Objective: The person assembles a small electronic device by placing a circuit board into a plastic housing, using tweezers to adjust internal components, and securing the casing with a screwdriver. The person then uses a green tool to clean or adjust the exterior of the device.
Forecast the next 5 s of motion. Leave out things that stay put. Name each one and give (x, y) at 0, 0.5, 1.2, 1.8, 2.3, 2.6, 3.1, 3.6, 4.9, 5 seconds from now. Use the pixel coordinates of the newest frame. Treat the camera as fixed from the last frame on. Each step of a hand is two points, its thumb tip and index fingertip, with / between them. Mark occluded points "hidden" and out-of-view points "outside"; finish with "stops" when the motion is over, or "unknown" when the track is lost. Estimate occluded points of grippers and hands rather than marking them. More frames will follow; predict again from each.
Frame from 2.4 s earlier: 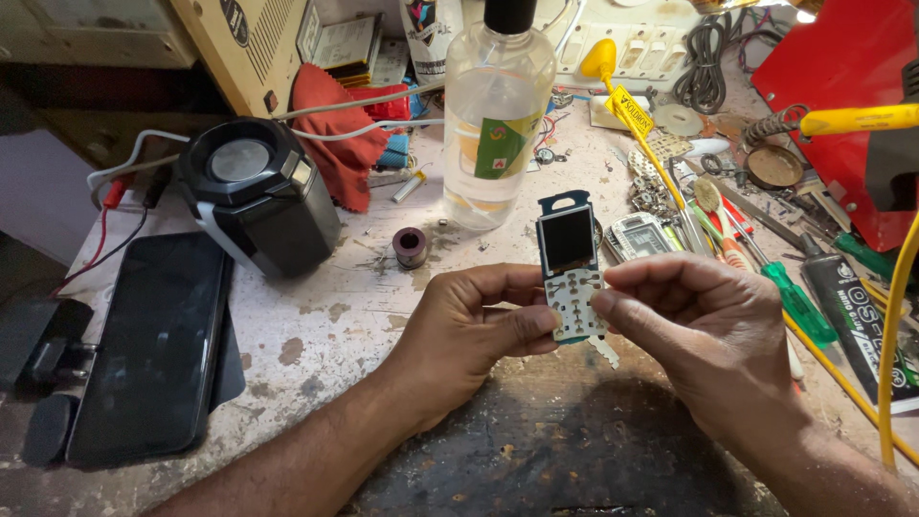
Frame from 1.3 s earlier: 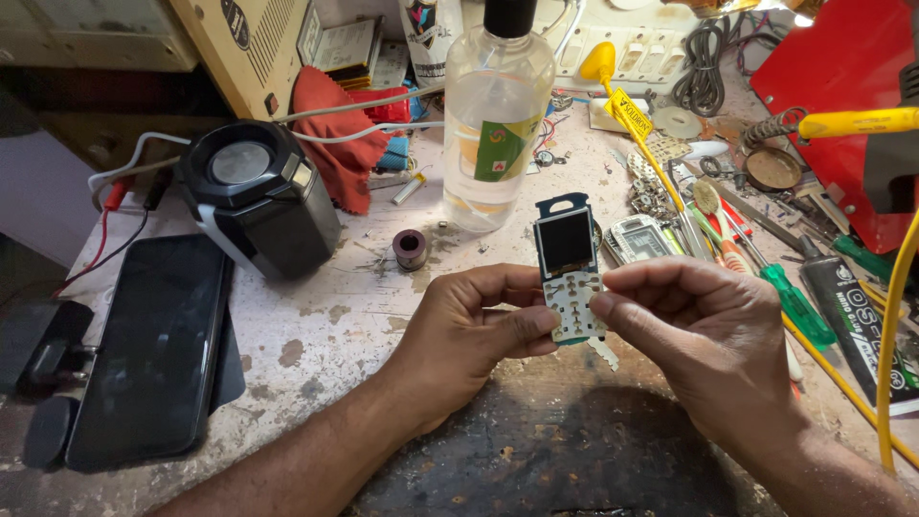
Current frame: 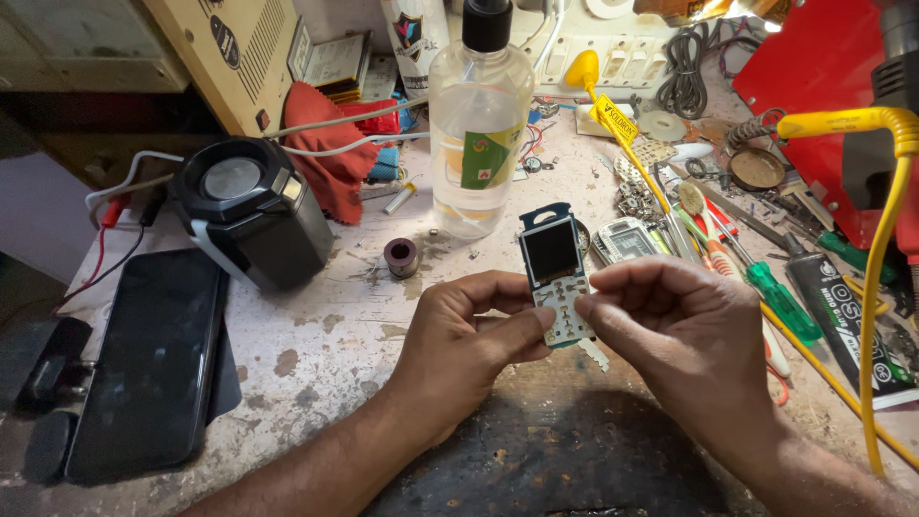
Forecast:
blue phone circuit board with screen and keypad: (557, 277) (558, 277) (553, 275) (551, 287) (547, 283) (547, 283) (539, 280) (562, 298) (574, 299) (577, 298)
left hand: (548, 318)/(552, 304) (552, 319)/(555, 304) (544, 315)/(551, 291) (555, 318)/(556, 311) (542, 303)/(547, 308) (543, 303)/(547, 307) (551, 339)/(555, 314) (556, 359)/(560, 341) (579, 334)/(573, 276) (566, 324)/(567, 265)
right hand: (588, 305)/(593, 287) (588, 307)/(597, 284) (608, 286)/(577, 280) (580, 303)/(575, 289) (571, 328)/(569, 290) (569, 339)/(569, 288) (576, 328)/(563, 290) (563, 324)/(562, 316) (607, 302)/(599, 286) (601, 319)/(599, 290)

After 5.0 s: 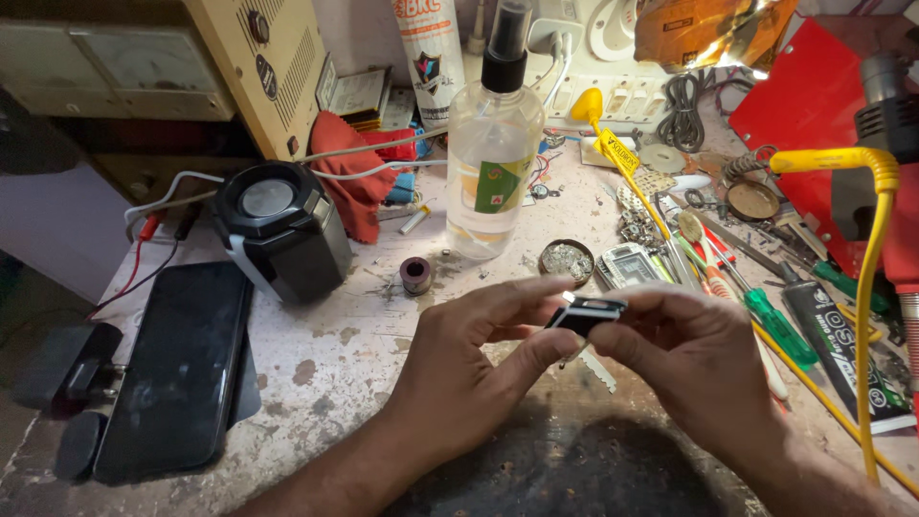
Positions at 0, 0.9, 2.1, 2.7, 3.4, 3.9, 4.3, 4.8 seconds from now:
blue phone circuit board with screen and keypad: (580, 316) (579, 332) (574, 339) (571, 333) (573, 340) (573, 337) (576, 340) (569, 335)
left hand: (571, 338)/(572, 284) (562, 357)/(565, 330) (548, 351)/(551, 334) (572, 370)/(564, 336) (575, 378)/(576, 301) (567, 378)/(568, 300) (569, 381)/(572, 309) (562, 369)/(577, 306)
right hand: (603, 337)/(601, 309) (605, 340)/(592, 318) (603, 355)/(588, 328) (590, 359)/(583, 308) (594, 368)/(587, 304) (593, 367)/(589, 312) (591, 374)/(590, 312) (602, 347)/(589, 312)

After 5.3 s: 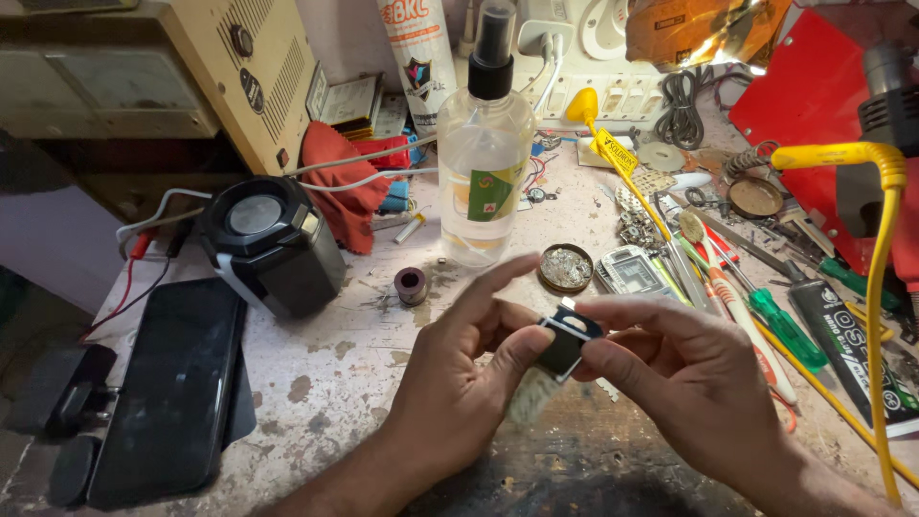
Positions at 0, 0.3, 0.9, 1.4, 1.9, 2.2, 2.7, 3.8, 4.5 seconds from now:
blue phone circuit board with screen and keypad: (553, 359) (537, 345) (540, 357) (561, 362) (569, 366) (583, 359) (541, 374) (484, 352) (503, 349)
metal tweezers: (569, 303) (569, 303) (569, 303) (569, 303) (569, 303) (569, 303) (569, 303) (569, 303) (629, 293)
left hand: (546, 336)/(544, 267) (552, 350)/(556, 326) (563, 366)/(553, 342) (560, 372)/(558, 347) (567, 373)/(559, 353) (578, 384)/(574, 354) (577, 398)/(558, 308) (530, 335)/(512, 284) (546, 361)/(537, 313)
right hand: (596, 358)/(586, 313) (595, 356)/(596, 324) (594, 362)/(587, 337) (585, 363)/(591, 347) (587, 365)/(595, 348) (602, 365)/(603, 342) (595, 370)/(584, 336) (617, 337)/(615, 313) (640, 287)/(627, 277)

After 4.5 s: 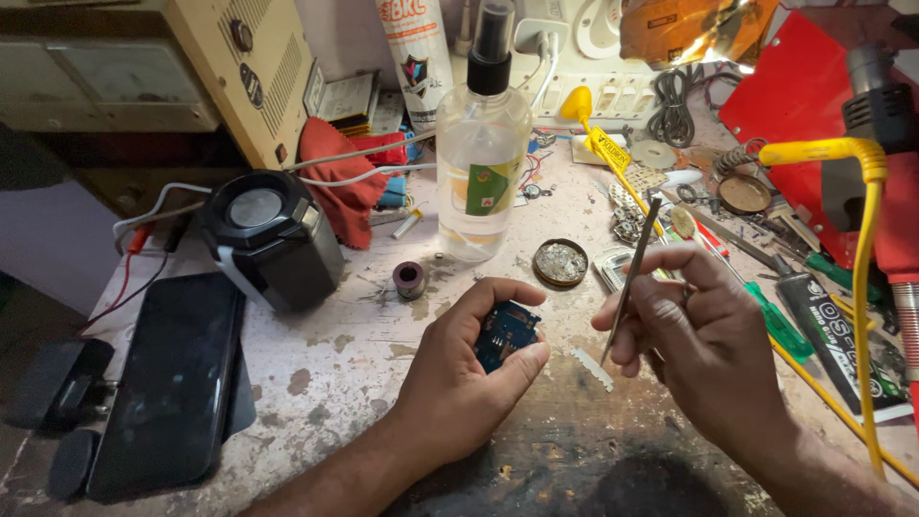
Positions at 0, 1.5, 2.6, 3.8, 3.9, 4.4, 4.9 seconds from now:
blue phone circuit board with screen and keypad: (503, 340) (526, 361) (526, 359) (594, 340) (593, 341) (587, 330) (572, 350)
metal tweezers: (630, 281) (649, 303) (567, 318) (580, 321) stops
left hand: (545, 352)/(536, 305) (569, 379)/(565, 283) (549, 329)/(564, 312) (552, 346)/(557, 326) (551, 347)/(559, 330) (533, 322)/(537, 311) (542, 328)/(555, 329)
right hand: (638, 280)/(625, 270) (600, 348)/(619, 321) (572, 338)/(586, 320) (586, 356)/(584, 326) (585, 353)/(586, 325) (578, 348)/(580, 313) (575, 352)/(567, 338)

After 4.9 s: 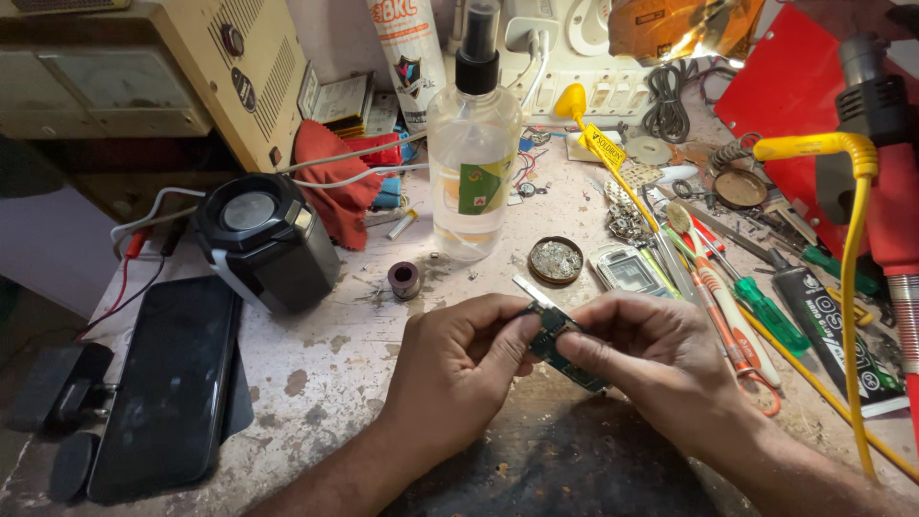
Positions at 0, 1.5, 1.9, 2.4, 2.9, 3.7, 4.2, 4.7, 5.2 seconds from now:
blue phone circuit board with screen and keypad: (564, 346) (561, 352) (707, 226) (675, 277) (566, 330) (475, 280) (502, 285) (548, 295) (550, 295)
small metal shield cover: hidden (663, 310) (663, 310) (663, 310) (663, 310) (664, 308) (597, 315) (564, 325) (563, 332)
left hand: (533, 324)/(547, 325) (502, 299)/(516, 282) (520, 307)/(528, 285) (528, 326)/(530, 290) (568, 355)/(564, 297) (430, 254)/(464, 231) (518, 327)/(475, 230) (545, 348)/(554, 291) (546, 347)/(555, 286)
right hand: (568, 347)/(559, 334) (587, 307)/(534, 313) (687, 275)/(722, 242) (642, 336)/(652, 268) (573, 372)/(577, 290) (649, 327)/(664, 303) (630, 326)/(616, 292) (591, 335)/(584, 300) (592, 336)/(581, 301)

